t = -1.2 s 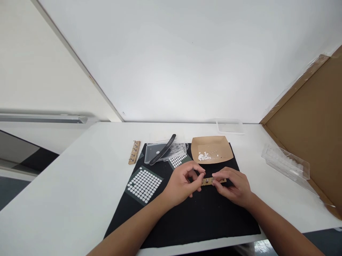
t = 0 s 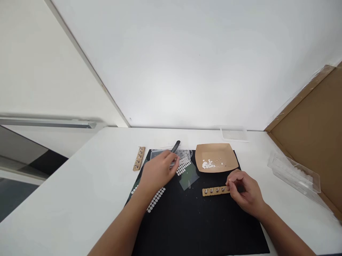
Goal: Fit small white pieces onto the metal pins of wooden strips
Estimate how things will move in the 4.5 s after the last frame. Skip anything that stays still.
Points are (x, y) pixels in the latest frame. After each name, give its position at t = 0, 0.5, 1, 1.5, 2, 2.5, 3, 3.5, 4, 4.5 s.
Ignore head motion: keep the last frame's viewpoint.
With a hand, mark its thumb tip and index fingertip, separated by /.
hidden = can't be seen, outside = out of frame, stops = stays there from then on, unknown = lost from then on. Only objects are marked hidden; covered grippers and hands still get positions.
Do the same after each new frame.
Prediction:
black curved nail file: (169, 156) (168, 158) (195, 156) (215, 158) (206, 160) (202, 157) stops
clear artificial nail tip: (227, 182) (228, 177) (225, 172) (227, 169) (224, 162) (209, 154) (209, 154) (211, 152) (209, 155) (208, 152)
left hand: (177, 159)/(175, 161) (169, 158)/(165, 162) (191, 162)/(192, 159) (208, 165)/(212, 160) (203, 164)/(208, 161) (200, 164)/(203, 162) stops
right hand: (229, 183)/(229, 184) (232, 179)/(228, 178) (229, 175)/(225, 174) (229, 172)/(227, 174) (227, 164)/(227, 166) (214, 156)/(213, 161) (211, 155)/(211, 157) (213, 152)/(217, 159) (211, 155)/(214, 161) (210, 153)/(214, 160)

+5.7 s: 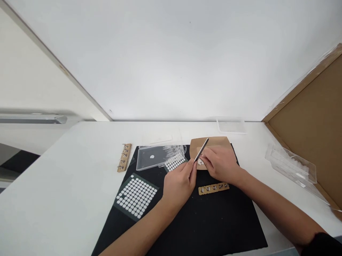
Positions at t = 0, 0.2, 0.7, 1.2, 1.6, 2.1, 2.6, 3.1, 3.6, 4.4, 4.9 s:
black curved nail file: (198, 156) (197, 154) (197, 153) (198, 152) (194, 151) (197, 156) (195, 152) (196, 153) (194, 149) (197, 150) (200, 151)
clear artificial nail tip: (200, 156) (203, 149) (203, 147) (205, 149) (206, 147) (208, 146) (207, 148) (206, 150) (202, 163) (205, 166) (205, 168)
left hand: (195, 163)/(196, 161) (195, 164)/(196, 160) (195, 163)/(196, 160) (194, 162)/(194, 152) (192, 159)/(189, 151) (194, 163)/(196, 161) (191, 162)/(191, 157) (193, 163)/(194, 150) (200, 164)/(204, 159) (203, 168)/(205, 166) (203, 169)/(206, 170)
right hand: (203, 154)/(208, 160) (205, 150)/(210, 156) (205, 149)/(210, 156) (208, 149)/(211, 153) (208, 148)/(211, 152) (211, 147)/(212, 151) (208, 148)/(209, 151) (206, 148)/(211, 153) (202, 163)/(209, 164) (205, 166)/(209, 168) (205, 169)/(211, 171)

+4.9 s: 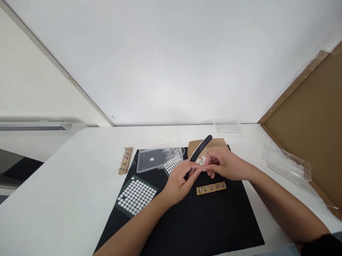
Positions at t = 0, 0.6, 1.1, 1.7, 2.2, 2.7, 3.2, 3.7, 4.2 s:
black curved nail file: (197, 151) (187, 148) (188, 149) (198, 155) stops
clear artificial nail tip: (202, 168) (206, 160) (205, 155) (203, 151) (202, 154) (199, 155) (202, 149) (205, 149) (203, 151)
left hand: (199, 169)/(202, 170) (191, 161)/(192, 157) (192, 161)/(194, 158) (193, 164)/(190, 145) (194, 167)/(200, 152) (193, 166)/(199, 152) (193, 167)/(198, 151) (192, 167)/(196, 151) (194, 168)/(199, 153)
right hand: (201, 168)/(207, 170) (208, 159)/(212, 163) (207, 155)/(208, 159) (205, 152)/(208, 157) (205, 153)/(209, 159) (202, 154)/(206, 160) (203, 151)/(207, 157) (207, 147)/(211, 154) (205, 150)/(208, 157)

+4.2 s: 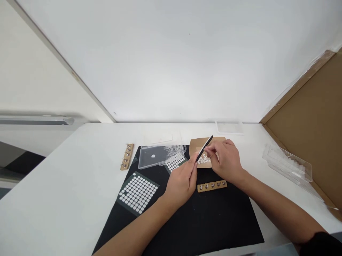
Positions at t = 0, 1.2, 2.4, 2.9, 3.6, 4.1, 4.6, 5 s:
black curved nail file: (200, 153) (198, 150) (167, 153) stops
clear artificial nail tip: (205, 149) (204, 145) (210, 177) (211, 178) (212, 182) (211, 184) (208, 181) (203, 186)
left hand: (196, 166)/(201, 151) (194, 163)/(199, 147) (202, 175)/(205, 175) (210, 180)/(209, 181) (212, 181)/(210, 184) (213, 184)/(210, 183) (212, 186)/(207, 186) (205, 189)/(204, 189)
right hand: (207, 148)/(210, 155) (206, 146)/(208, 153) (214, 178)/(217, 186) (214, 178)/(215, 182) (217, 182)/(215, 186) (215, 189)/(213, 192) (209, 184)/(209, 179) (204, 190)/(209, 181)

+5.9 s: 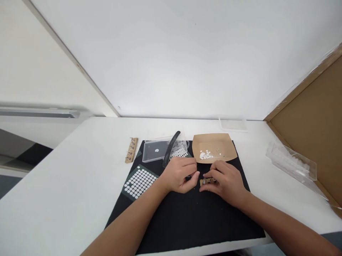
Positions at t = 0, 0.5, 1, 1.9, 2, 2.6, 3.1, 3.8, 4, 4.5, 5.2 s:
clear artificial nail tip: hidden hidden hidden hidden hidden (186, 175) (189, 176) (205, 163) (209, 166) (211, 171) (212, 171)
left hand: (197, 172)/(191, 180) (198, 175)/(192, 180) (199, 176)/(193, 181) (193, 163)/(190, 169) (188, 157)/(187, 161) (183, 149)/(183, 148) (187, 179)/(188, 176) (207, 164)/(205, 165) (211, 168)/(205, 166) (214, 174)/(208, 170) (213, 171)/(210, 174)
right hand: (199, 185)/(207, 177) (199, 185)/(207, 177) (199, 185)/(206, 177) (199, 192)/(206, 175) (200, 189)/(206, 177) (201, 185)/(210, 182) (207, 175)/(212, 178) (209, 173)/(207, 163) (209, 173)/(207, 163) (211, 176)/(210, 173) (213, 174)/(214, 174)

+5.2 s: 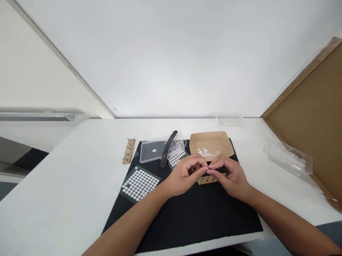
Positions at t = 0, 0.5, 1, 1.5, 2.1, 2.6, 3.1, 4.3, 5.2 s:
black curved nail file: (167, 148) (167, 148) (167, 145) (181, 138) (207, 156) (206, 155) stops
clear artificial nail tip: (208, 169) (217, 156) (216, 155) (215, 155) (217, 151) (217, 149) (216, 150) (211, 149) (208, 153)
left hand: (209, 168)/(206, 172) (195, 155)/(194, 156) (169, 146)/(162, 151) (180, 143)/(178, 142) (203, 160)/(205, 155) (203, 159)/(206, 152) (203, 160)/(206, 153) (204, 158)/(206, 153) (206, 157)/(207, 155)
right hand: (209, 171)/(211, 171) (220, 159)/(221, 160) (218, 156)/(217, 156) (217, 156)/(218, 161) (218, 154)/(218, 158) (219, 151)/(218, 153) (218, 151)/(217, 154) (213, 150)/(213, 156) (212, 150)/(214, 156)

